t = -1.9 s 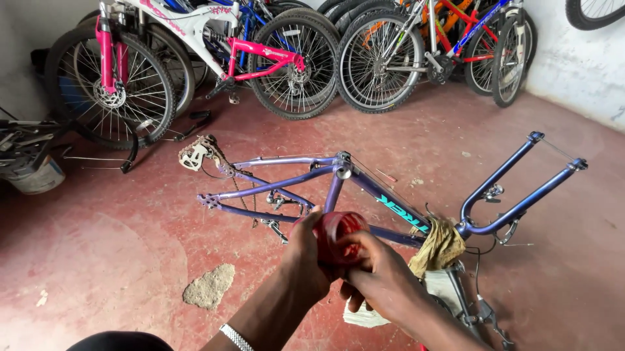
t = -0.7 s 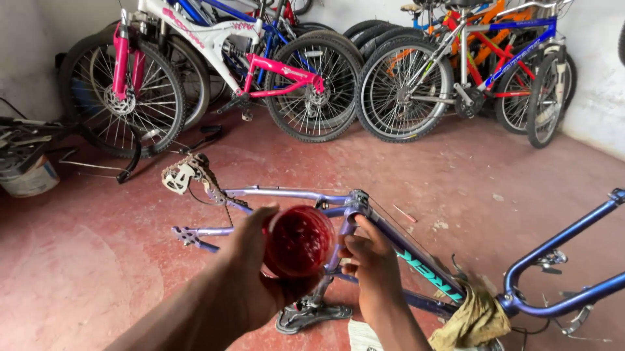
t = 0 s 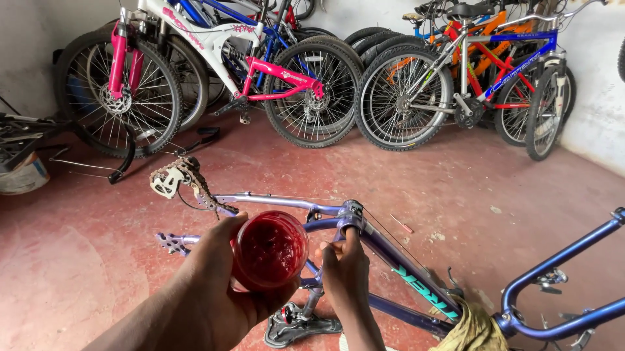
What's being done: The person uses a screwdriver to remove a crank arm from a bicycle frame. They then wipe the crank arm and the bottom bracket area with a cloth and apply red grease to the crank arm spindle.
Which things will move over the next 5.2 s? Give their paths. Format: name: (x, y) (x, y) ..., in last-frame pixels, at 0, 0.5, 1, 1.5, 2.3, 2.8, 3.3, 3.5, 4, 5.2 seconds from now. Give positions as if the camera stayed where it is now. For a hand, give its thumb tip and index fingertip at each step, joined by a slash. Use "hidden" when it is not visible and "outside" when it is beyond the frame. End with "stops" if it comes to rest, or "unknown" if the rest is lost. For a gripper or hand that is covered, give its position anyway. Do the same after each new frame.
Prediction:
jar of red grease: (270, 250) (279, 257) (276, 256) (307, 253) (331, 264) (323, 257) (308, 241) (308, 240) (311, 239) (314, 238)
left hand: (245, 213)/(270, 231) (250, 214)/(273, 233) (244, 222)/(266, 243) (282, 209)/(304, 233) (315, 216)/(325, 249) (302, 211)/(271, 262) (286, 200)/(270, 250) (283, 201)/(272, 248) (284, 198)/(284, 239) (277, 201)/(303, 223)
right hand: (336, 230)/(336, 220) (350, 219)/(347, 221) (369, 214)/(372, 230) (377, 237)/(368, 223) (357, 313)/(358, 299) (356, 307)/(349, 274) (384, 286)/(375, 256) (377, 287)/(369, 258) (364, 282)/(356, 253) (337, 258)/(339, 251)

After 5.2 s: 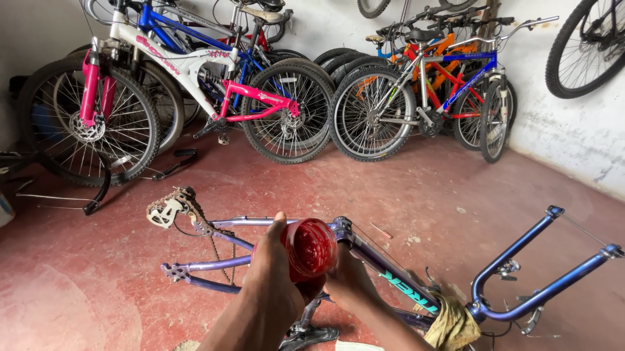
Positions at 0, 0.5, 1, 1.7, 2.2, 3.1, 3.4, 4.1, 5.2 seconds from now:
jar of red grease: (309, 248) (287, 238) (287, 236) (283, 240) (290, 241) (302, 245) (314, 244) (338, 263) (303, 239)
left hand: (273, 216)/(297, 235) (251, 211)/(276, 225) (253, 205)/(279, 225) (250, 210)/(275, 229) (253, 210)/(274, 229) (263, 214)/(286, 227) (277, 218)/(305, 235) (318, 219)/(338, 249) (266, 216)/(288, 230)
right hand: (328, 264)/(328, 257) (345, 227)/(348, 239) (335, 228)/(328, 238) (342, 237)/(343, 247) (349, 223)/(348, 217) (355, 223)/(349, 195) (362, 222)/(352, 187) (374, 279)/(359, 276) (366, 262)/(353, 257)

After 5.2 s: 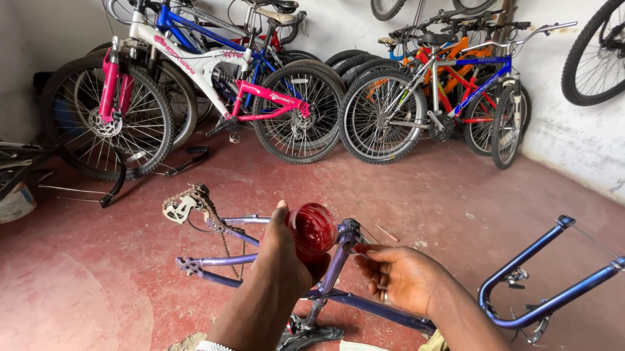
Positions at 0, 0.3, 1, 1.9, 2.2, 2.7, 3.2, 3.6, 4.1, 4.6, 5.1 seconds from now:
jar of red grease: (311, 229) (313, 228) (304, 223) (295, 224) (306, 231) (355, 309) outside outside outside (338, 342) (328, 343)
left hand: (277, 205)/(298, 220) (279, 205)/(301, 217) (266, 197)/(290, 216) (259, 199)/(283, 223) (272, 202)/(296, 224) (331, 277)/(341, 300) (316, 341)/outside (332, 343)/outside (332, 341)/outside (313, 331)/(334, 342) outside
right hand: (372, 256)/(360, 251) (371, 256)/(360, 252) (347, 233)/(360, 238) (354, 233)/(368, 248) (364, 230)/(370, 249) (423, 326)/(414, 324) outside outside outside outside outside/(382, 348)

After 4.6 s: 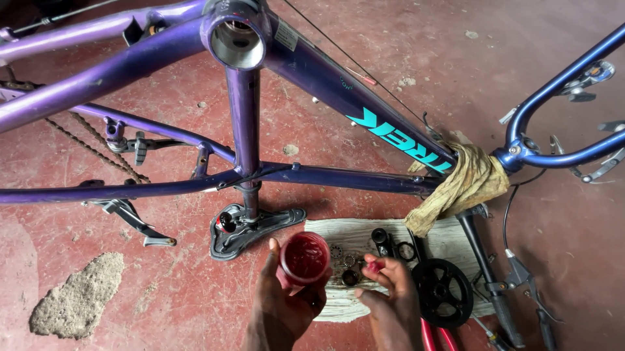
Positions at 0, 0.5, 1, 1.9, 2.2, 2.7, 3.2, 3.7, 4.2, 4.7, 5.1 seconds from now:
jar of red grease: (305, 258) (288, 263) stops
black bottom bracket bearing cup: (350, 278) (350, 278) (353, 289) (353, 255) (357, 256) (365, 254) (359, 252) (361, 253) (351, 251) (359, 254) (360, 250)
left hand: (268, 246)/(303, 251) (294, 309)/(306, 312) (339, 284)/(350, 276) (344, 264)/(350, 242) (345, 262)/(353, 242) (355, 264)/(358, 244) (351, 265)/(351, 243) (357, 269)/(347, 251) (328, 240)/(352, 252) (339, 229)/(361, 252) (340, 228)/(361, 249)
right hand: (357, 299)/(367, 269) (345, 292)/(369, 242) (346, 304)/(379, 258) (375, 276)/(362, 263) (386, 277)/(368, 271) (386, 276)/(371, 261) (384, 278)/(372, 257) (378, 275)/(370, 261) (396, 257)/(387, 234) (386, 266)/(366, 254) (387, 265)/(370, 257)

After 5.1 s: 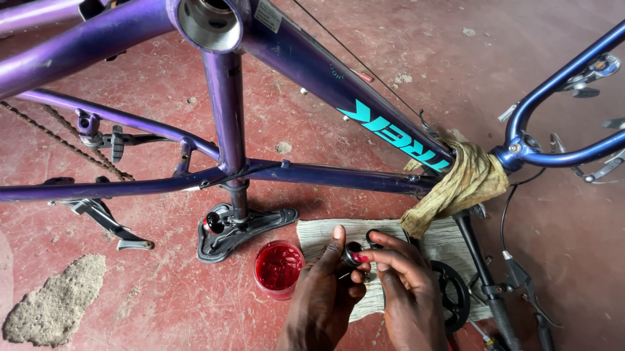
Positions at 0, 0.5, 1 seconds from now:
left hand: (333, 231)/(355, 253) (340, 235)/(357, 246) (336, 241)/(347, 232)
right hand: (381, 270)/(363, 262) (383, 275)/(362, 259) (383, 268)/(366, 246)

